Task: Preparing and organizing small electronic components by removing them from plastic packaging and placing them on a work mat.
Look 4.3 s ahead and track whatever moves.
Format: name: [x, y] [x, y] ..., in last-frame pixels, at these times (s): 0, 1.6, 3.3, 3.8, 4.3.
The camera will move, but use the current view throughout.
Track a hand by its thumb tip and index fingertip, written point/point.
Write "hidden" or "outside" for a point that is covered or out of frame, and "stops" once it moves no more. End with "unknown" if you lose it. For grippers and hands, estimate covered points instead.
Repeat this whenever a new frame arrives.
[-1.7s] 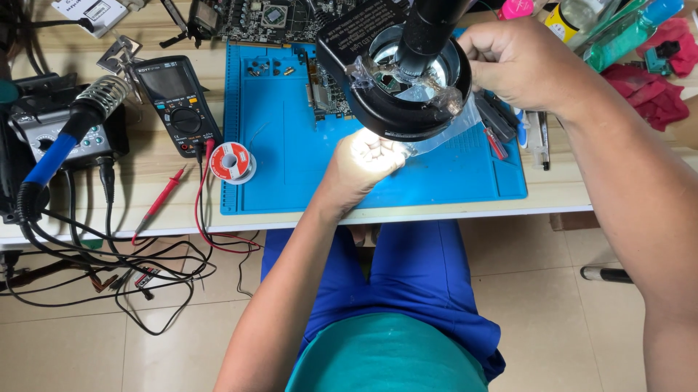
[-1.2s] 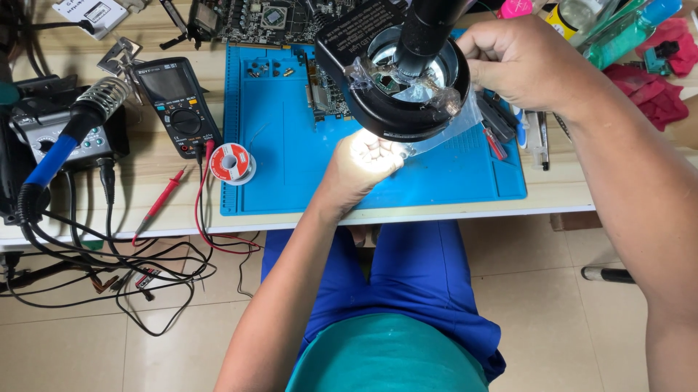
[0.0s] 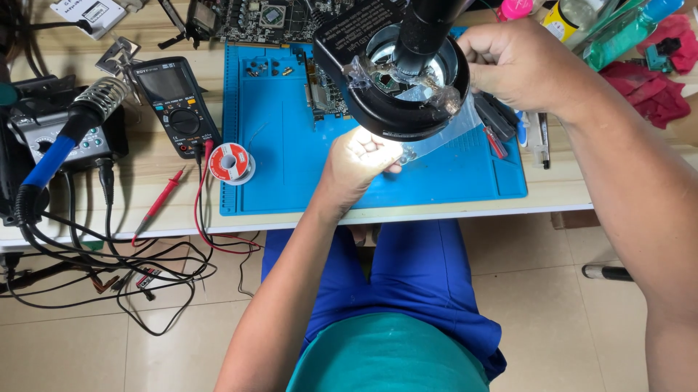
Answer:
clear plastic zip bag: [438, 137] hidden hidden [422, 148] [418, 151]
left hand: [398, 151]/[396, 148] [400, 157]/[405, 151] [410, 154]/[403, 127] [405, 157]/[387, 108] [400, 158]/[388, 118]
right hand: [459, 74]/[460, 78] outside outside [441, 117]/[444, 116] [447, 146]/[450, 147]

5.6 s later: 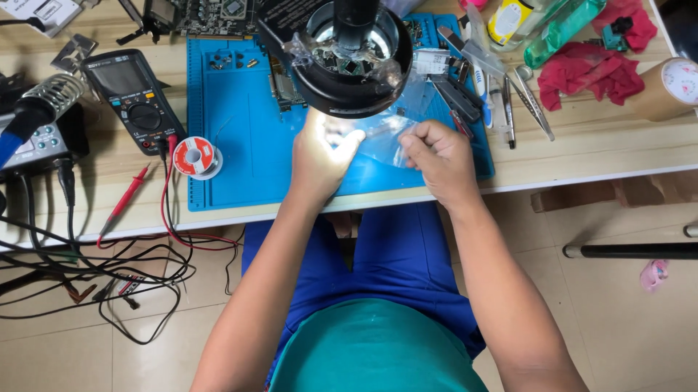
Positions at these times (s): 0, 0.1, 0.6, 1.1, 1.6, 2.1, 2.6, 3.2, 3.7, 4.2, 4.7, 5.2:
clear plastic zip bag: [382, 142] [385, 146] [373, 146] [374, 151] [377, 152] [380, 147] [382, 149] [383, 153] [383, 157] [379, 159] [381, 161] [386, 157]
left hand: [363, 131]/[345, 111] [367, 135]/[341, 106] [386, 157]/[376, 155] [378, 146]/[374, 155] [379, 146]/[376, 156] [386, 158]/[377, 147] [388, 164]/[386, 149] [384, 159]/[389, 162] [384, 158]/[388, 162] [377, 163]/[383, 166] [382, 159]/[386, 165] [380, 164]/[373, 172]
right hand: [402, 136]/[404, 147] [397, 138]/[401, 148] [382, 145]/[388, 157] [388, 143]/[390, 156] [389, 142]/[391, 155] [386, 148]/[391, 155] [384, 147]/[392, 154] [388, 152]/[390, 153] [388, 150]/[388, 157] [387, 151]/[386, 158] [388, 154]/[387, 159] [385, 167]/[380, 164]

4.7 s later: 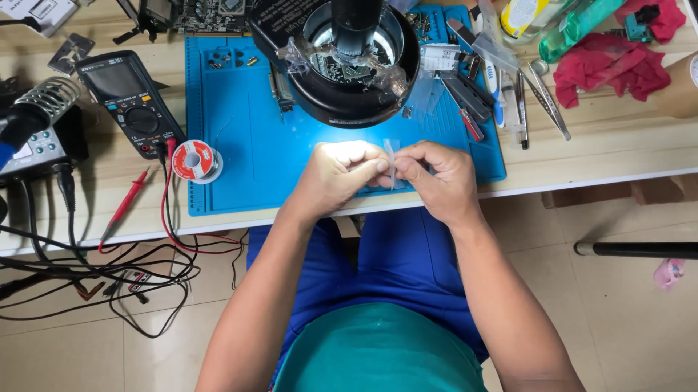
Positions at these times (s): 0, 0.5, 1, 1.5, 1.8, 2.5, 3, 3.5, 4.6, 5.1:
clear plastic zip bag: [386, 166] [392, 161] [392, 181] [383, 182] [377, 185] [375, 187] [377, 183] [375, 184] [342, 147] [350, 144]
black component tape strip: hidden hidden hidden [362, 191] [359, 192] [362, 174] [365, 171] hidden [343, 147] [350, 149]
left hand: [387, 163]/[391, 169] [385, 168]/[378, 176] [401, 184]/[387, 128] [393, 175]/[375, 183] [388, 174]/[370, 188] [388, 172]/[374, 185] [394, 178]/[381, 182] [382, 170]/[377, 178] [368, 171]/[362, 165] [370, 174]/[365, 163]
right hand: [394, 158]/[393, 163] [390, 172]/[385, 168] [403, 165]/[402, 178] [401, 169]/[398, 182] [399, 170]/[395, 181] [396, 172]/[393, 180] [398, 172]/[396, 177] [395, 167]/[392, 170] [371, 159]/[368, 163] [372, 161]/[370, 162]

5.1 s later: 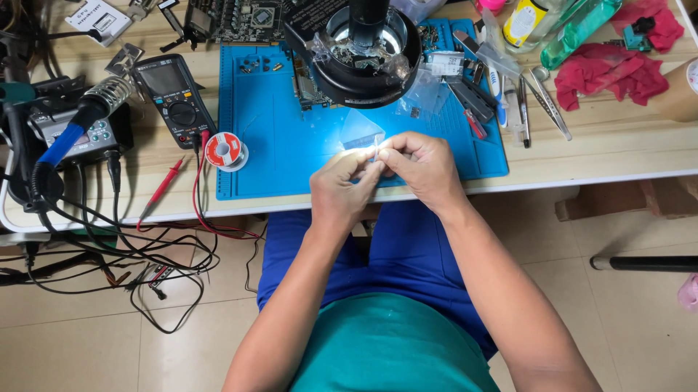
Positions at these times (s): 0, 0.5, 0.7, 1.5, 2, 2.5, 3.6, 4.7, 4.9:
clear plastic zip bag: [361, 136] [361, 136] [360, 136] [357, 136] [357, 137] [353, 138] [356, 143] [296, 113] [293, 105]
left hand: [379, 163]/[374, 153] [378, 164]/[372, 157] [379, 162]/[375, 157] [369, 162]/[371, 165] [366, 164]/[364, 172] [363, 167]/[362, 177] [349, 157]/[335, 145] [271, 126]/[274, 118] [267, 123]/[259, 111]
right hand: [381, 152]/[379, 153] [379, 155]/[379, 156] [380, 153]/[378, 156] [373, 158]/[375, 159] [379, 157]/[379, 166] [376, 159]/[380, 168] [381, 155]/[373, 148] [384, 156]/[388, 156] [381, 165]/[384, 171]

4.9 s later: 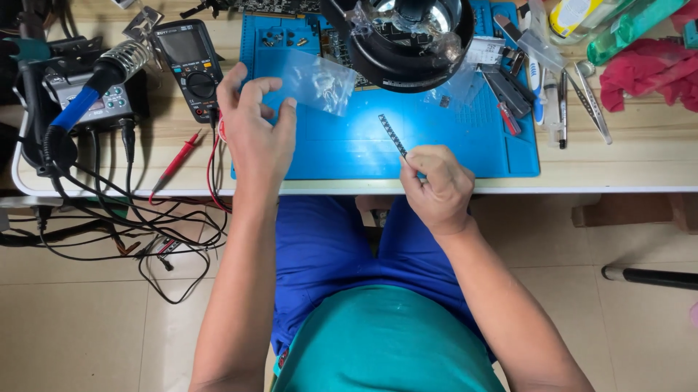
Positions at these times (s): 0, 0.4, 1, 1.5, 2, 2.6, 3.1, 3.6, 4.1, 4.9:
clear plastic zip bag: [318, 83] [310, 94] stops
black component tape strip: [393, 135] [380, 144] [387, 132] [386, 134] [387, 133] [382, 133] stops
left hand: [289, 101]/[282, 87] [375, 133]/[376, 135] [372, 131]/[371, 125] [371, 139]/[373, 140] [370, 141]/[371, 146] [368, 141]/[366, 149] [365, 147]/[368, 148] stops
right hand: [406, 154]/[410, 161] [392, 159]/[393, 165] [406, 139]/[403, 133] [403, 136]/[399, 125] [400, 138]/[398, 124] [398, 138]/[393, 125] [398, 140]/[393, 136] stops

